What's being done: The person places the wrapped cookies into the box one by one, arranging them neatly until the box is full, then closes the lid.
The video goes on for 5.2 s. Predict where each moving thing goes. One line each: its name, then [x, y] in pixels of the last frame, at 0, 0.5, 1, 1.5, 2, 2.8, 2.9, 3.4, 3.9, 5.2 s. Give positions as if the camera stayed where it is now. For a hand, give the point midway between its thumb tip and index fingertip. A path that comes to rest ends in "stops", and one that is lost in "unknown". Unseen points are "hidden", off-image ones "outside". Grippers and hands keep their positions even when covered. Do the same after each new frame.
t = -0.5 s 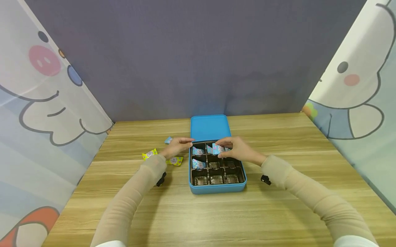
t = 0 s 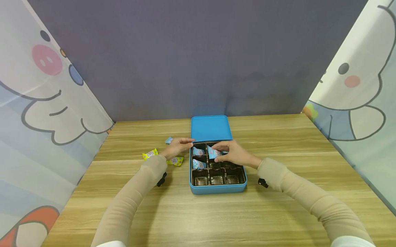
blue wrapped cookie: [215, 154] [215, 157] [215, 160] stops
right hand: [212, 156] [212, 159] [212, 162] [213, 163] [213, 162] [209, 158] [210, 158] [213, 156] [218, 154] [235, 137]

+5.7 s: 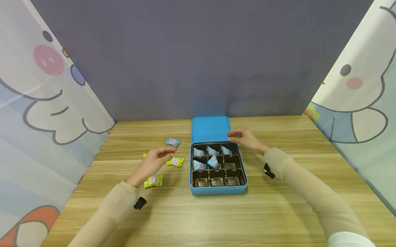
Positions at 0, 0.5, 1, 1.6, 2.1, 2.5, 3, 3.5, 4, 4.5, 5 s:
blue wrapped cookie: [173, 142] [173, 142] [173, 142] [173, 142] [173, 142] [175, 142] [175, 142] [175, 141] [176, 139] [180, 137] [192, 136]
left hand: [173, 154] [176, 158] [174, 151] [168, 128] [171, 136] [174, 139] [173, 142] [174, 143] [175, 142] [179, 139] [192, 137]
right hand: [229, 137] [224, 142] stops

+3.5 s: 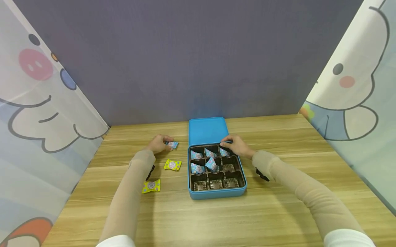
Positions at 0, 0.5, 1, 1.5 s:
blue wrapped cookie: [173, 145] [174, 142] [177, 140] [190, 139]
left hand: [171, 146] [172, 145] [176, 142] [189, 139]

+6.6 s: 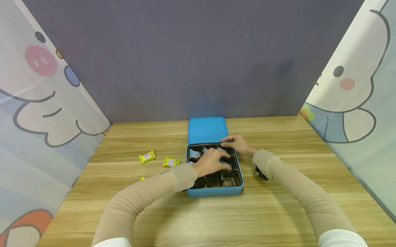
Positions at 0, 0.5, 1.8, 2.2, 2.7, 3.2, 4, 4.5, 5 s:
left hand: [232, 165] [230, 162] [204, 162] [186, 156] [163, 145] [148, 148] [144, 157] stops

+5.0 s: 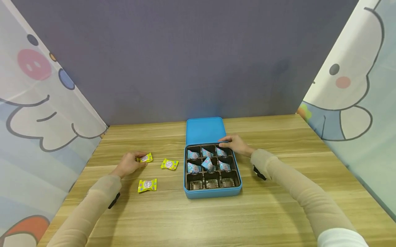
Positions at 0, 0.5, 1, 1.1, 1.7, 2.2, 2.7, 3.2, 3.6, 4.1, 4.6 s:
yellow wrapped cookie: [146, 158] [148, 159] [151, 157] [153, 156] [165, 158] [172, 161] [175, 163] [181, 166] [183, 167] [187, 172] [192, 178]
left hand: [143, 161] [145, 161] [149, 159] [151, 159] [163, 161] [171, 164] [174, 166] [180, 170] [182, 171] [186, 176] [192, 182]

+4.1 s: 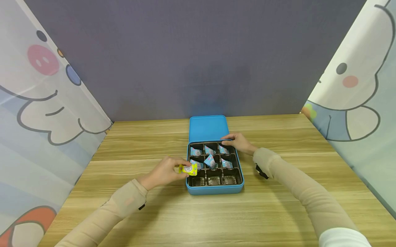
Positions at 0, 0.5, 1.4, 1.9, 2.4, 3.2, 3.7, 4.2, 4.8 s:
yellow wrapped cookie: [189, 169] [194, 175] [198, 177] [198, 177] [197, 181] stops
left hand: [188, 173] [194, 179] [198, 181] [199, 181] [200, 181] [198, 176] [186, 168] [175, 158] [172, 161]

